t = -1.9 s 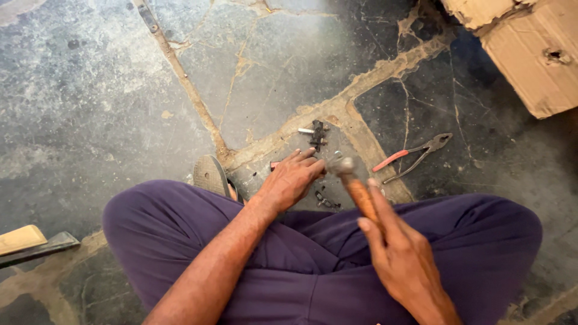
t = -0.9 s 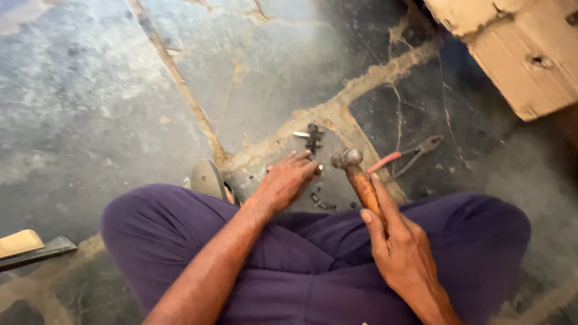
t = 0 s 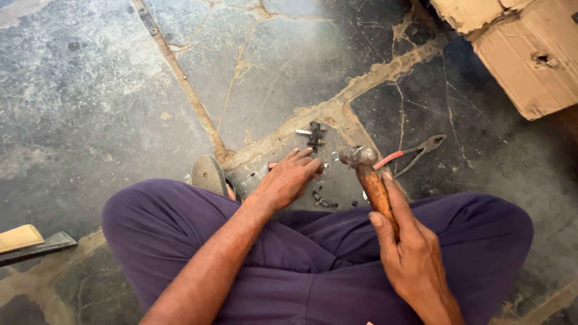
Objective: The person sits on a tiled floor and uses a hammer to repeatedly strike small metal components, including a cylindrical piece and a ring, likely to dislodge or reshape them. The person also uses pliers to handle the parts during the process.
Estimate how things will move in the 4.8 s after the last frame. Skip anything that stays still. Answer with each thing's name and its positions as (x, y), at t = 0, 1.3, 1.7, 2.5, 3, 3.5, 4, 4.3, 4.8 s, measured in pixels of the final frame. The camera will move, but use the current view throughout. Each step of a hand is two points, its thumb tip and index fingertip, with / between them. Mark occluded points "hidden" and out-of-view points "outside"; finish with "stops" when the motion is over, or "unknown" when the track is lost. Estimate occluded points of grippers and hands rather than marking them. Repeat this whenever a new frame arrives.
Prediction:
ball-peen hammer with wooden handle: (370, 182) (369, 181) (384, 177) (374, 181) (362, 188) (364, 188) (364, 186) (358, 183) (351, 183)
right hand: (376, 215)/(391, 176) (373, 212)/(388, 175) (386, 208)/(403, 173) (377, 212)/(393, 174) (365, 219)/(381, 179) (367, 219)/(381, 180) (367, 218)/(383, 179) (363, 212)/(375, 172) (358, 210)/(368, 170)

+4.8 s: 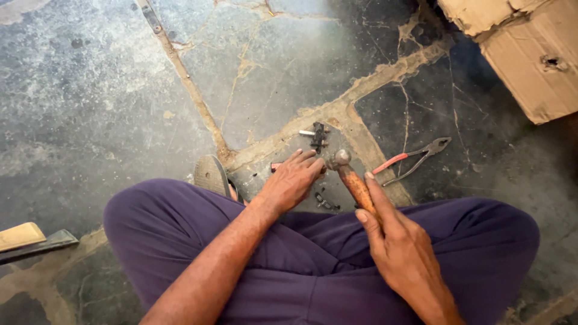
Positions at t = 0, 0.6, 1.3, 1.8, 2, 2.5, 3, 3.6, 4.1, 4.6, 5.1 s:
ball-peen hammer with wooden handle: (355, 186) (367, 185) (375, 184) (368, 185) (367, 185) (355, 188) (456, 194) (383, 179) (380, 181) (372, 187) (375, 184)
right hand: (361, 213)/(372, 173) (371, 216)/(384, 179) (377, 216)/(395, 178) (370, 216)/(389, 176) (368, 215)/(385, 176) (360, 214)/(372, 176) (436, 220)/(465, 174) (384, 210)/(401, 174) (381, 212)/(399, 175) (371, 217)/(390, 178) (376, 216)/(394, 174)

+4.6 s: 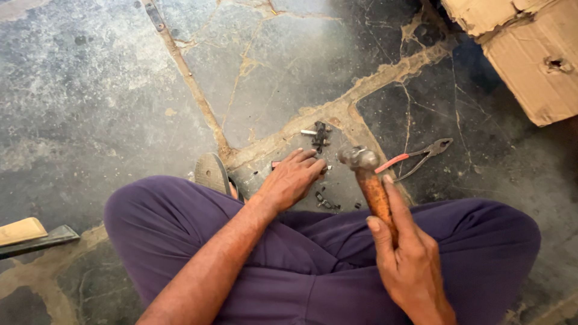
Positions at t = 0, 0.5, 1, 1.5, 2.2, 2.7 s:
ball-peen hammer with wooden handle: (372, 187) (375, 184) (371, 189) (371, 187) (370, 187) (356, 189)
right hand: (370, 217)/(390, 178) (376, 216)/(395, 174) (372, 221)/(392, 182) (373, 219)/(391, 180) (372, 220)/(390, 180) (360, 217)/(373, 179)

